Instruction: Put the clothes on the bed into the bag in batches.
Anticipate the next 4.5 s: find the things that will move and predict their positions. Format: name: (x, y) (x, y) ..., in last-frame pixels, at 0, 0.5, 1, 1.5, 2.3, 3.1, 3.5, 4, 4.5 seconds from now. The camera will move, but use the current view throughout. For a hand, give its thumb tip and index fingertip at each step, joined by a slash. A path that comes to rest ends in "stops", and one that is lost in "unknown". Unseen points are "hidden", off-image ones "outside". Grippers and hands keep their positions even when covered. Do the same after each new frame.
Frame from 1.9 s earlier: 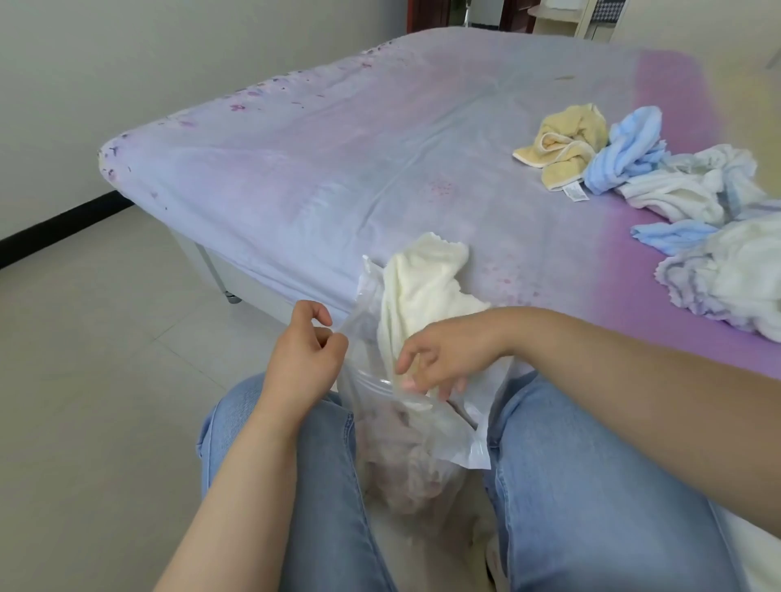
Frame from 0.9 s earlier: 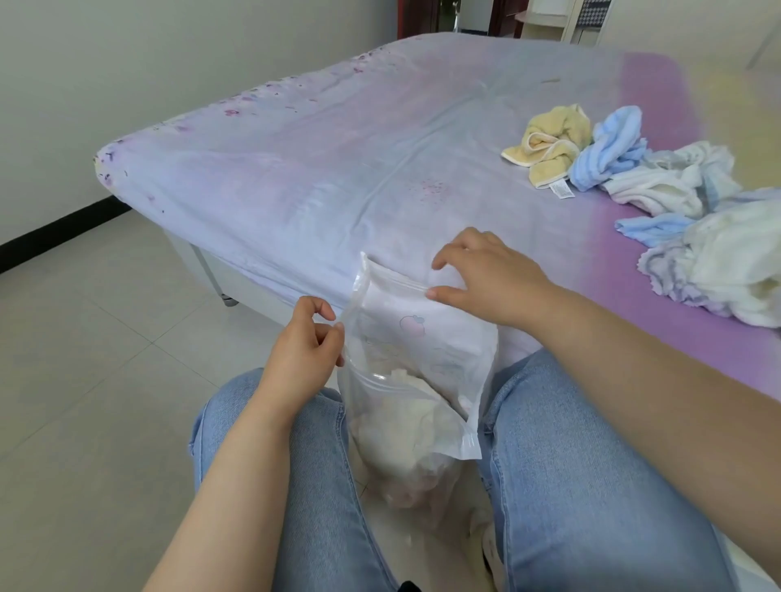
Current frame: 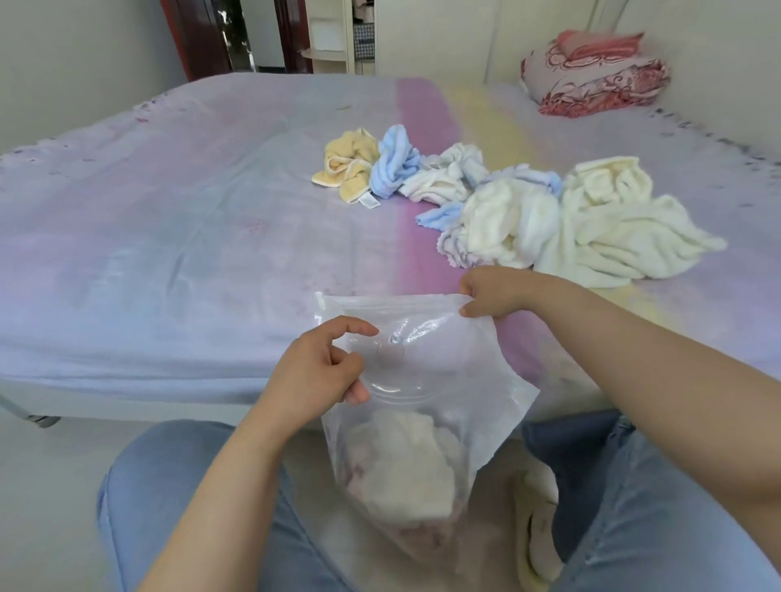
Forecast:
translucent plastic zip bag: (421, 409) (446, 414) (443, 418) (435, 424) (439, 425) (447, 418) (445, 422) (453, 449) (450, 439)
small cream cloth: (403, 464) (437, 466) (437, 466) (437, 466) hidden hidden hidden hidden hidden
small off-white cloth: (506, 222) (506, 222) (422, 256) (418, 351) (430, 467) stops
purple-striped white towel: (456, 247) (456, 247) (456, 247) (456, 247) (456, 247) (475, 233) (461, 236) (441, 344) (427, 355)
left hand: (351, 359)/(379, 334) (383, 373)/(415, 356) (371, 376)/(390, 368) (360, 379)/(376, 378) (370, 365)/(379, 371) (359, 344)/(338, 350) (354, 347)/(333, 351) (353, 339)/(337, 345) (355, 337)/(337, 344)
right hand: (464, 310)/(475, 305) (521, 232)/(522, 190) (435, 264)/(437, 239) (419, 323)/(417, 296) (454, 343)/(451, 335) (451, 254)/(465, 224) (464, 255)/(476, 260) (446, 431)/(456, 420) (449, 311)/(435, 287)

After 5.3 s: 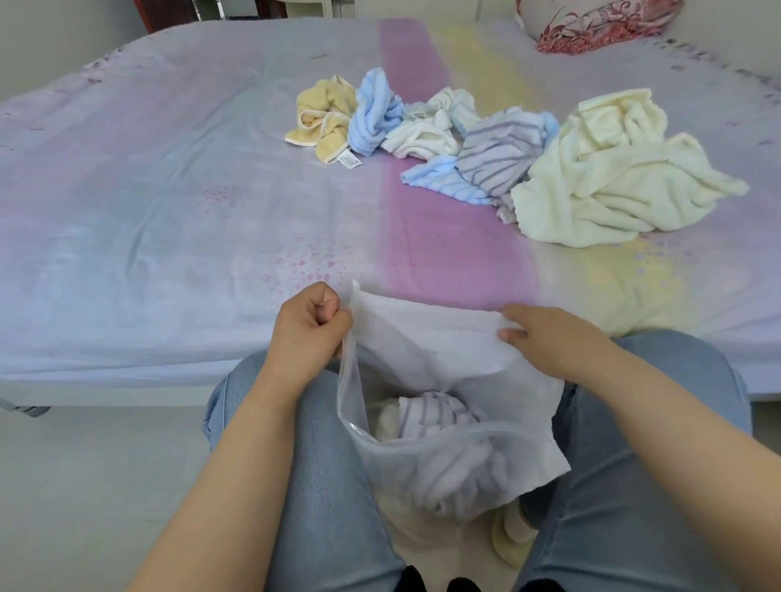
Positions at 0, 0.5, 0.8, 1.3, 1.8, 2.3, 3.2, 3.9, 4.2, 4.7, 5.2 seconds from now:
translucent plastic zip bag: (445, 409) (501, 406) (503, 403) (500, 400) (497, 401) (501, 433) (497, 437) (497, 433) (496, 436) (494, 413) (487, 403)
large cream towel: (616, 177) (616, 177) (622, 180) (565, 218) (550, 174) (512, 298) (457, 352) (450, 391) (421, 404) (440, 388) (440, 388)
left hand: (340, 315)/(321, 318) (393, 307)/(381, 310) (388, 305)/(379, 306) (387, 303)/(382, 305) (387, 303)/(382, 304) (384, 300)/(372, 302) (386, 299)/(377, 300) (391, 310)/(380, 310) (398, 324)/(385, 323) (383, 312)/(376, 312) (378, 309)/(374, 306)
right hand: (499, 324)/(497, 308) (522, 221)/(567, 194) (531, 240)/(549, 246) (522, 254)/(547, 233) (578, 203)/(602, 173) (486, 401)/(456, 378) (460, 396)/(425, 358) (468, 421)/(434, 388) (443, 433)/(403, 409) (477, 311)/(472, 288) (500, 187)/(506, 179)

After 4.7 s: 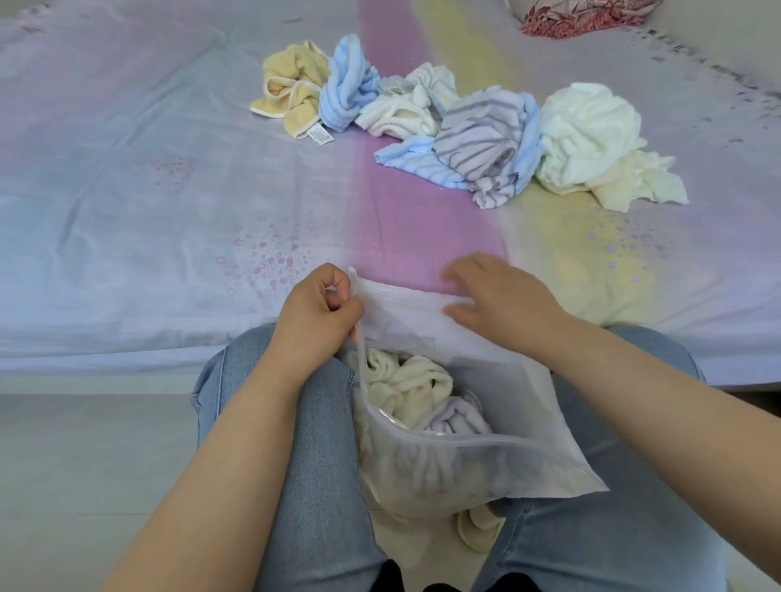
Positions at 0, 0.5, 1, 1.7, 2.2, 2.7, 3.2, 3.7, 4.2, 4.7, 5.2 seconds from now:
translucent plastic zip bag: (461, 409) (455, 398) (457, 398) (458, 401) (453, 402) (455, 437) (456, 423) (456, 430) (457, 418) (461, 403) (460, 403)
blue striped towel: (420, 161) (420, 161) (523, 145) (473, 167) (480, 179) (451, 292) (449, 338) (452, 367) (505, 410) stops
purple-striped white towel: (484, 140) (484, 140) (484, 140) (402, 160) (433, 198) stops
right hand: (449, 302)/(444, 277) (478, 171)/(484, 163) (517, 167)/(536, 153) (528, 156)/(524, 154) (492, 179)/(501, 198) (411, 301)/(406, 300) (494, 267)/(485, 238) (494, 301)/(481, 284) (438, 345)/(429, 345) (447, 202)/(445, 178) (438, 217)/(443, 198)

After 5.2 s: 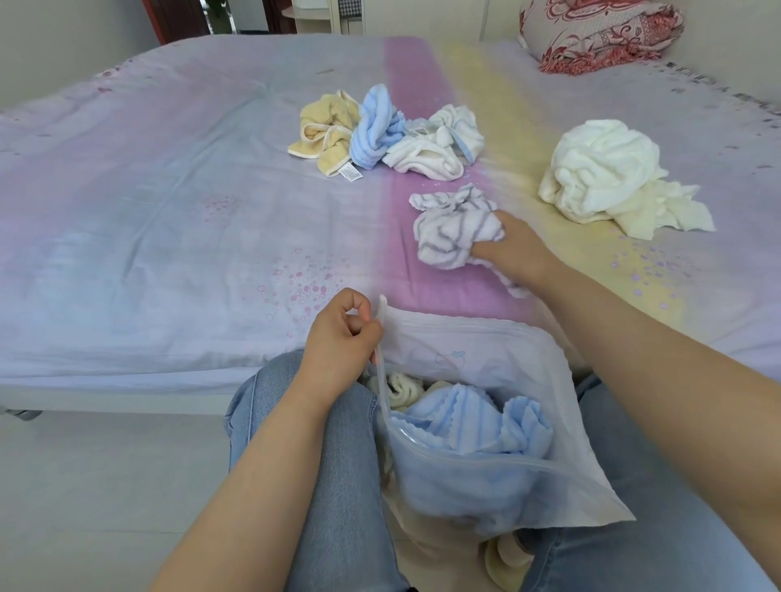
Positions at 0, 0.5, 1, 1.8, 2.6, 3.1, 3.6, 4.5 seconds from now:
translucent plastic zip bag: (486, 427) (492, 471) (487, 451) (488, 437) (490, 417) (488, 422) (488, 424) (492, 428)
purple-striped white towel: (456, 228) (452, 367) (450, 381) (456, 422) (460, 410) stops
long cream towel: (600, 210) (600, 210) (600, 210) (600, 210) (620, 207) (558, 195) (530, 211) (467, 323)
left hand: (370, 325)/(367, 324) (372, 327)/(371, 323) (370, 329)/(370, 324) (374, 325)/(376, 321) (385, 314)/(382, 312) (381, 317)/(382, 313) stops
right hand: (462, 247)/(466, 230) (491, 449)/(444, 389) (468, 305)/(453, 296) (435, 387)/(434, 398) (618, 230)/(620, 225) (535, 240)/(531, 262) (515, 264)/(537, 266) (509, 253)/(504, 254)

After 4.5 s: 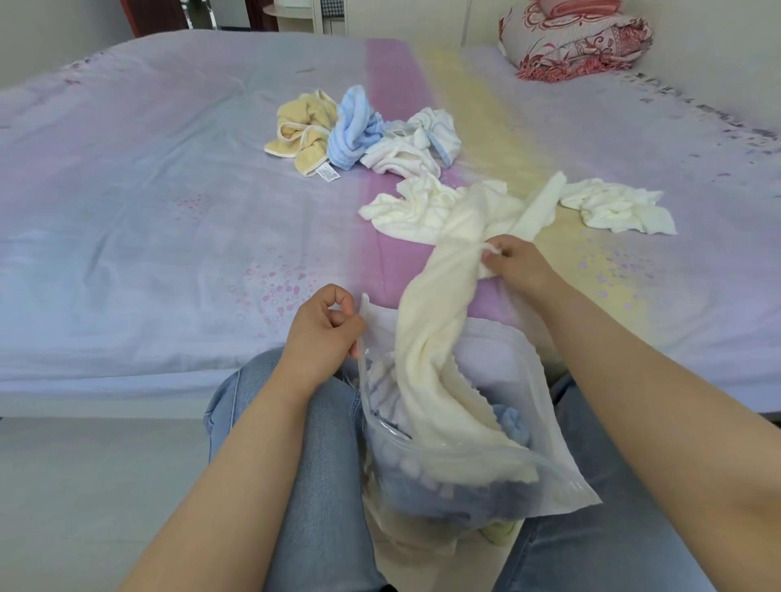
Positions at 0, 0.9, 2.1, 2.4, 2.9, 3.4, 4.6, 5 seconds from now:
long cream towel: (439, 323) (440, 390) (462, 455) (453, 439) stops
white cloth: (411, 210) (411, 210) (411, 210) (411, 210) (424, 211) (428, 342) (434, 417) (431, 412)
right hand: (482, 255)/(477, 255) (433, 340)/(433, 338) (448, 442)/(418, 441) (412, 355)/(396, 362) (452, 239)/(450, 225) (482, 369)/(458, 365) (432, 401)/(420, 399) (417, 368)/(394, 358)

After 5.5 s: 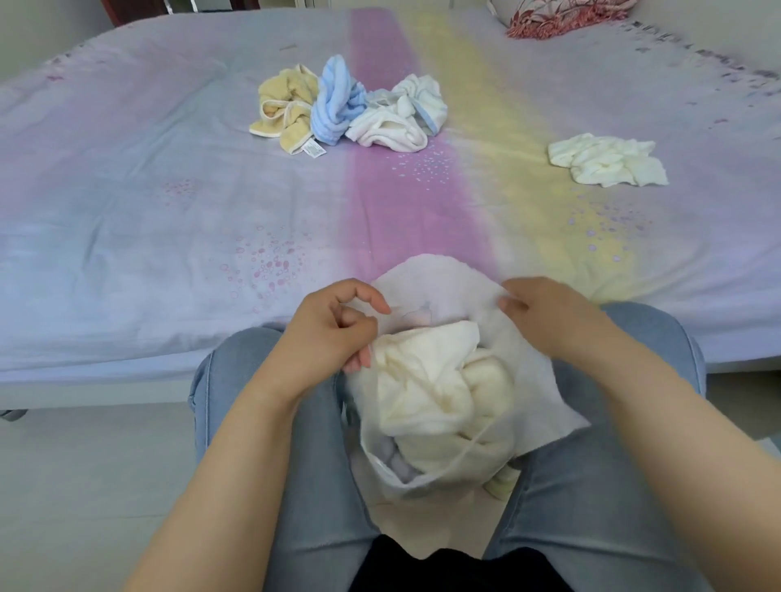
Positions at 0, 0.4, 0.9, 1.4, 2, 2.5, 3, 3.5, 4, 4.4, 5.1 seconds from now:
translucent plastic zip bag: (451, 378) (443, 395) (429, 385) (430, 432) (430, 432) (430, 432) (428, 424) (419, 410) (424, 395) (428, 384) hidden
long cream towel: (478, 409) (474, 405) (461, 390) (477, 419) (477, 419) (477, 419) (477, 419) hidden hidden hidden hidden
white cloth: (421, 376) (412, 389) (401, 383) (398, 414) (398, 414) (398, 414) (398, 414) hidden hidden hidden hidden
small pale cream cloth: (608, 161) (608, 161) (608, 161) (604, 149) (534, 164) (514, 191) (424, 227) (421, 396) (432, 411) (432, 411) hidden
left hand: (366, 322)/(385, 317) (359, 364)/(378, 359) (389, 297)/(397, 295) (419, 220)/(399, 200) (417, 237)/(407, 217) (412, 332)/(405, 331) (372, 300)/(360, 301) (376, 284)/(363, 292) (376, 282)/(368, 287) (351, 226)/(351, 229) (336, 135)/(283, 93)
right hand: (500, 294)/(508, 312) (468, 299)/(465, 290) (466, 289)/(464, 285) (559, 188)/(584, 152) (494, 200)/(510, 209) (505, 192)/(511, 197) (462, 232)/(453, 193) (427, 404)/(399, 373) (400, 373)/(394, 370) (406, 233)/(396, 228) (388, 139)/(414, 111)

